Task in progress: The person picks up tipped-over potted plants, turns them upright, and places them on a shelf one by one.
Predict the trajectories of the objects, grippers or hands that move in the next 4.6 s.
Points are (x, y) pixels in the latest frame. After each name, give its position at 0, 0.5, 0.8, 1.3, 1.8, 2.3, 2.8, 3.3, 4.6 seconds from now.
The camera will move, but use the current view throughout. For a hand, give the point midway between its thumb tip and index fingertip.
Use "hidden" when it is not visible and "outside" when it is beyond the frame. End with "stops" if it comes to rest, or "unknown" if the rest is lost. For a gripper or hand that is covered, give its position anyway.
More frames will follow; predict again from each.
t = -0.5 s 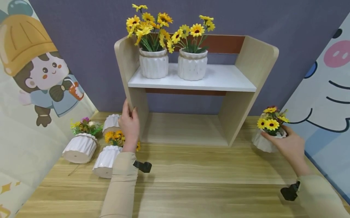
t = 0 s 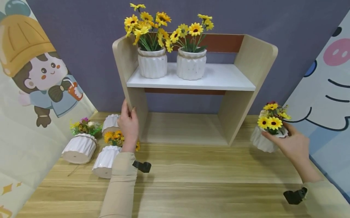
white pot with sunflowers and small roses: (267, 131) (268, 129) (268, 125) (265, 118) (256, 105) (249, 86) (241, 73) (236, 63) (229, 57)
right hand: (279, 128) (281, 125) (279, 123) (274, 117) (264, 101) (258, 82) (247, 67) (241, 56) (235, 47)

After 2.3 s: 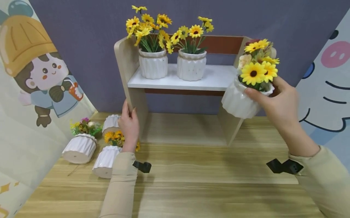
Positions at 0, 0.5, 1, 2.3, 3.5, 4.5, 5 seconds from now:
white pot with sunflowers and small roses: (248, 87) (240, 75) (235, 65) (229, 59) stops
left hand: (131, 102) (131, 102) (131, 103) (131, 102) (131, 103) (126, 115) (116, 134)
right hand: (256, 83) (246, 68) (240, 58) (234, 49) (251, 78) (256, 88) (255, 88)

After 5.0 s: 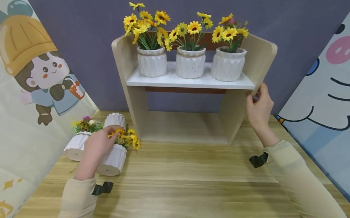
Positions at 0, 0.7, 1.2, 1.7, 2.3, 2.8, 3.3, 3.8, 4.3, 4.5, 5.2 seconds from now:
white pot with yellow and orange sunflowers: (116, 153) (116, 152) (117, 151) (117, 151) (114, 143) (115, 141) (115, 142) (115, 142) (115, 142) (116, 144) (135, 144)
left hand: (116, 133) (116, 148) (116, 146) (114, 148) (112, 147) (111, 150) (107, 144) (108, 143) (110, 143) (112, 144) (129, 146)

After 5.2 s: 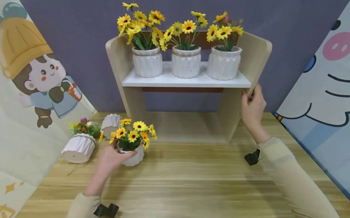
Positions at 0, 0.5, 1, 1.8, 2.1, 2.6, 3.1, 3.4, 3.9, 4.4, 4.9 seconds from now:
white pot with yellow and orange sunflowers: (131, 145) (148, 144) (164, 138) (176, 129) (181, 129) (190, 126) (197, 123) (200, 121) stops
left hand: (126, 146) (144, 145) (163, 137) (177, 130) (183, 132) (192, 130) (199, 126) (203, 123) (204, 121) (203, 122) (199, 123)

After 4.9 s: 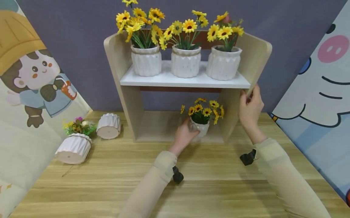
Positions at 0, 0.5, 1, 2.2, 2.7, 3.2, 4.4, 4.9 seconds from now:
left hand: (197, 123) (191, 127) (185, 134) (152, 137) (136, 137) (112, 138) (90, 138) (87, 140)

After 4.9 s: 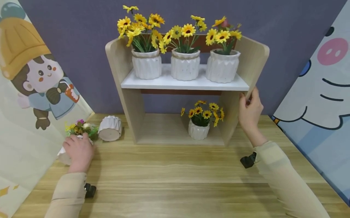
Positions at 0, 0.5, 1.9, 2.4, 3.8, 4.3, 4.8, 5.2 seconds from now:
white pot with multicolored flowers: (77, 143) (77, 141) (82, 137) (81, 140) (80, 138) (81, 138) (91, 138) (97, 136)
left hand: (88, 142) (86, 141) (84, 144) (82, 147) (79, 142) (80, 142) (91, 142) (98, 140)

